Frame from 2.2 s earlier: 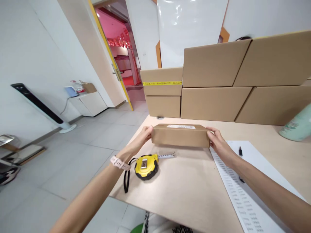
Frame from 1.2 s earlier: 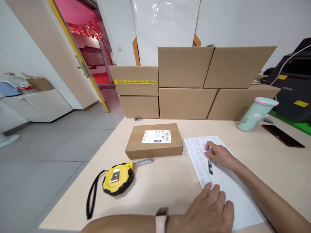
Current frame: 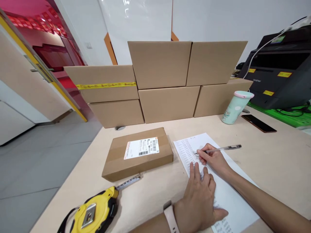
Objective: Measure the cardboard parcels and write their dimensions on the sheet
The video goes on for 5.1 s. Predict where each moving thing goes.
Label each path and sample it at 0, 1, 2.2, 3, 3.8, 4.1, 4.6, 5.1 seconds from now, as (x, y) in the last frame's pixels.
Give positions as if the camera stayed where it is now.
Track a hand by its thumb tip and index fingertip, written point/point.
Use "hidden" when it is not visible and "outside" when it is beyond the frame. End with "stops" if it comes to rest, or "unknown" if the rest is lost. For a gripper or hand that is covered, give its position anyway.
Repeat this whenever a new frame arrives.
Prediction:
black and clear pen: (220, 149) (217, 151) (218, 150) (218, 149) (219, 149) (219, 149) (218, 149) (221, 156)

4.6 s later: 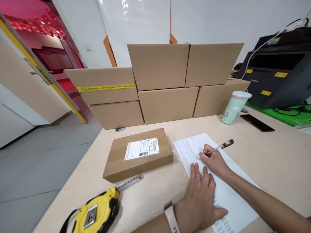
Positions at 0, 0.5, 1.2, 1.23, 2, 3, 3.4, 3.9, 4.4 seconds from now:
yellow and black tape measure: (95, 213) (95, 213) (95, 213) (95, 213) (105, 222) (94, 155) (102, 153) (98, 157) (97, 159)
black and clear pen: (218, 148) (221, 155) (208, 158) stops
left hand: (234, 215)/(212, 176) (234, 215)/(211, 175) (154, 222)/(144, 196) (142, 226)/(129, 198) outside/(91, 219) (77, 150)/(86, 150) (87, 149)/(94, 149) (81, 153)/(89, 153) (79, 155)/(87, 155)
right hand: (201, 154)/(207, 156) (202, 148)/(202, 150) (209, 151)/(204, 143) (209, 154)/(204, 145) (151, 200)/(147, 187) (163, 143)/(163, 139) (167, 141)/(167, 140) (165, 144)/(165, 142) (164, 145)/(163, 142)

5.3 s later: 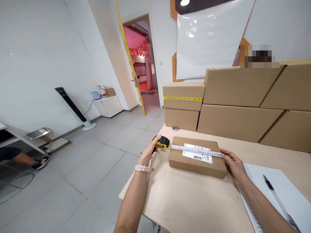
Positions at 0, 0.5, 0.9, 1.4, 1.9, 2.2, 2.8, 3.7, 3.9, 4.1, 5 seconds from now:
small cardboard parcel with shipping label: (197, 157) (197, 157) (197, 157) (197, 157) (197, 157) (197, 157) (197, 157) (197, 157) (197, 157) (197, 157) (200, 150)
yellow and black tape measure: (163, 143) (163, 143) (163, 143) (163, 144) (201, 223) (204, 212) (201, 214) (206, 220) (206, 222) (200, 219) (165, 152)
left hand: (160, 136)/(162, 138) (160, 137)/(161, 138) (160, 137)/(162, 138) (159, 137)/(160, 139) outside/(208, 212) (203, 210)/(207, 197) (188, 199)/(213, 207) (201, 211)/(207, 196) (201, 213)/(206, 199) (196, 218)/(198, 190) (161, 147)/(169, 142)
right hand: (220, 154)/(220, 150) (220, 154)/(220, 150) (220, 154)/(220, 150) (228, 149)/(226, 146) (216, 136)/(211, 136) (198, 135)/(196, 136) (197, 140)/(196, 142) (197, 140)/(197, 142) (196, 140)/(197, 142) (203, 131)/(200, 133) (225, 155)/(224, 146)

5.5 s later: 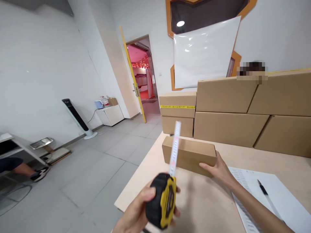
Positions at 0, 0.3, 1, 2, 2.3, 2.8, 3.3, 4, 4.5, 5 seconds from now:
small cardboard parcel with shipping label: (190, 155) (189, 155) (189, 157) (189, 157) (189, 157) (189, 157) (189, 157) (182, 173) (185, 161) (185, 161)
yellow and black tape measure: (162, 200) (159, 205) (160, 214) (168, 218) (169, 220) (168, 221) (164, 221) outside hidden hidden
left hand: (154, 186)/(170, 175) (152, 188)/(174, 191) (153, 199)/(174, 196) (159, 209)/(181, 210) (159, 210)/(181, 211) (159, 212)/(181, 211) outside/(168, 194) outside/(154, 217) unknown
right hand: (202, 161)/(208, 147) (210, 158)/(213, 144) (197, 134)/(190, 139) (197, 133)/(190, 141) (197, 133)/(190, 141) (197, 134)/(191, 141) (234, 129)/(219, 123) (204, 187)/(192, 178) (281, 197)/(251, 179) (217, 224)/(204, 207)

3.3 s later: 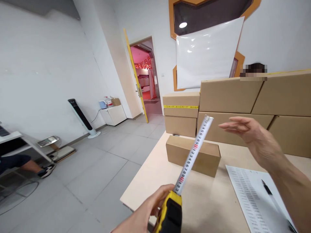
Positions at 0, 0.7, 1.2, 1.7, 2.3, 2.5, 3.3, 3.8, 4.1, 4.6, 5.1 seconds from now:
small cardboard parcel with shipping label: (193, 155) (186, 171) (188, 159) stops
yellow and black tape measure: (170, 214) (151, 232) hidden hidden (186, 214) (185, 199) (181, 188) stops
black and clear pen: (277, 205) (277, 205) (277, 205) (277, 205) (277, 205) (277, 205) (283, 179) (297, 196) (295, 192) (298, 189) (296, 189)
left hand: outside/(174, 189) outside/(160, 210) unknown
right hand: (238, 127)/(223, 122) (208, 185)/(196, 175) (285, 195)/(254, 178) (221, 220)/(207, 205) (243, 210)/(239, 202) (273, 203)/(276, 208) (275, 182)/(278, 179) (262, 180)/(267, 187) (258, 180)/(262, 186) (260, 183)/(274, 195) (261, 187)/(274, 197)

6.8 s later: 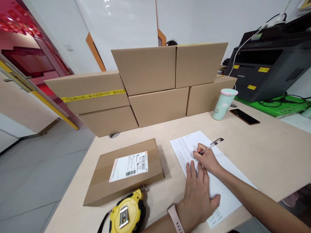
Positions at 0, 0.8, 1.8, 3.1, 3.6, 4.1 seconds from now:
black and clear pen: (210, 146) (211, 146) (210, 146) (212, 146) (211, 146) (207, 156)
left hand: (222, 197)/(206, 168) (223, 197)/(206, 167) (221, 196)/(206, 167) (221, 197)/(206, 168) (223, 196)/(206, 168) (224, 197)/(210, 173)
right hand: (194, 152)/(201, 155) (194, 152)/(201, 155) (195, 152)/(201, 154) (197, 152)/(202, 154) (196, 151)/(202, 154) (208, 145)/(199, 143)

